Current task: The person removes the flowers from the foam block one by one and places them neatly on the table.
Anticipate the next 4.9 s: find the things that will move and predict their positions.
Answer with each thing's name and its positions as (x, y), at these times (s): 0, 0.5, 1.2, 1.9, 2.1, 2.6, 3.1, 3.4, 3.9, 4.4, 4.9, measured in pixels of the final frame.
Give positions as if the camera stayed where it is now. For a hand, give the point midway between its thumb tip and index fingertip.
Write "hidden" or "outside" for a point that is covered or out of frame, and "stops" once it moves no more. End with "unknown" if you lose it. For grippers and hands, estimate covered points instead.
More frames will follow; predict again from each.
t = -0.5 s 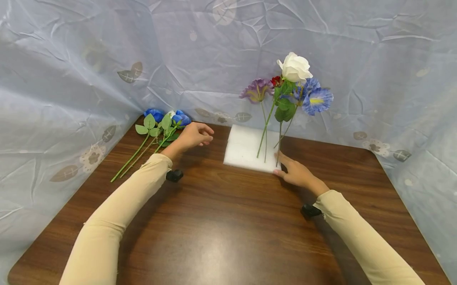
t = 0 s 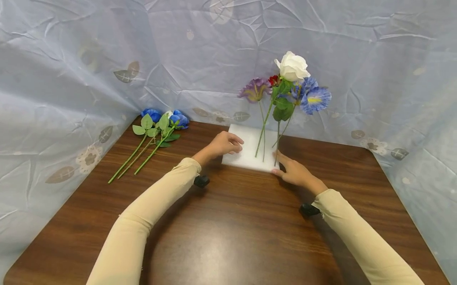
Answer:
large white rose with leafy stem: (272, 102) (272, 102) (272, 101) (272, 100) (273, 100) (272, 98) (269, 95) (269, 93) (259, 91) (254, 91) (240, 84)
left hand: (241, 146) (255, 152) (257, 154) (257, 154) (257, 153) (258, 153) (257, 151) (255, 149) (247, 147) (237, 147) (224, 141)

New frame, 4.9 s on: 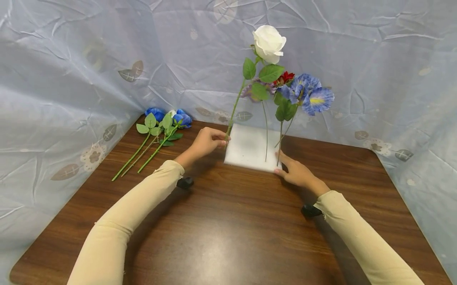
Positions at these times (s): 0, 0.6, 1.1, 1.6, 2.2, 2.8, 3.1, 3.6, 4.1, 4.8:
large white rose with leafy stem: (243, 84) (218, 84) (202, 91) (190, 109) (183, 127) (176, 134) (173, 137) stops
left hand: (227, 141) (204, 138) (184, 142) (166, 151) (155, 165) (149, 169) (146, 170) stops

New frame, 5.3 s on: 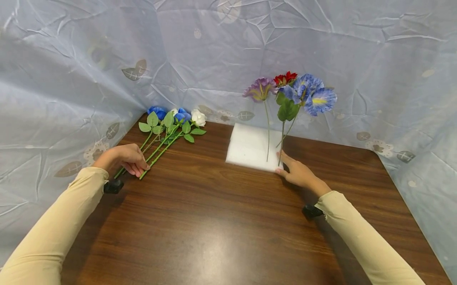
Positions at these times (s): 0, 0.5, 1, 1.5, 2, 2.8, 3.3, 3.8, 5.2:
left hand: (149, 170) (151, 166) (161, 159) (189, 146) (231, 139) (261, 149) (267, 152) stops

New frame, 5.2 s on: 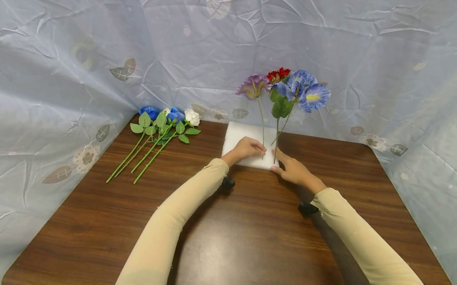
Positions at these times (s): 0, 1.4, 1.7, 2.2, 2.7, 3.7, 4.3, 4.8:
purple flower with thin stem: (260, 105) (252, 95) (252, 93) (244, 92) (224, 94) (208, 111) (205, 127) (202, 132)
left hand: (264, 152) (259, 143) (255, 142) (241, 142) (220, 143) (192, 155) (185, 164) (179, 166)

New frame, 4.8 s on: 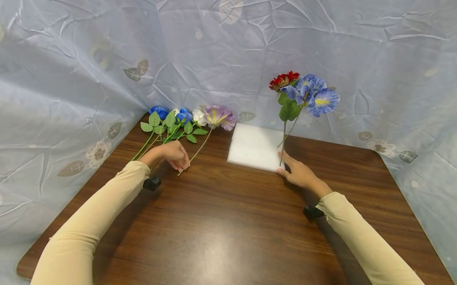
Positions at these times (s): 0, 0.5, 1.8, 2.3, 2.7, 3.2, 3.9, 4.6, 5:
purple flower with thin stem: (210, 132) (201, 133) (193, 134) stops
left hand: (187, 165) (181, 164) (170, 159) (171, 161) (171, 162) (172, 162) (173, 159) (193, 141) (224, 142)

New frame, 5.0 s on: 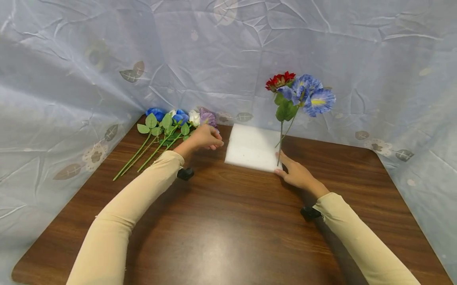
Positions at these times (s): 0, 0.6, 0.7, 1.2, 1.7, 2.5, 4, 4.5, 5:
red flower with leafy stem: (283, 112) (283, 112) (283, 112) (283, 112) (283, 111) (284, 112) (278, 109) (275, 103) (272, 102)
left hand: (222, 143) (263, 147) (267, 149) (277, 154) (279, 155) (280, 155) (279, 153) (278, 147) (271, 146)

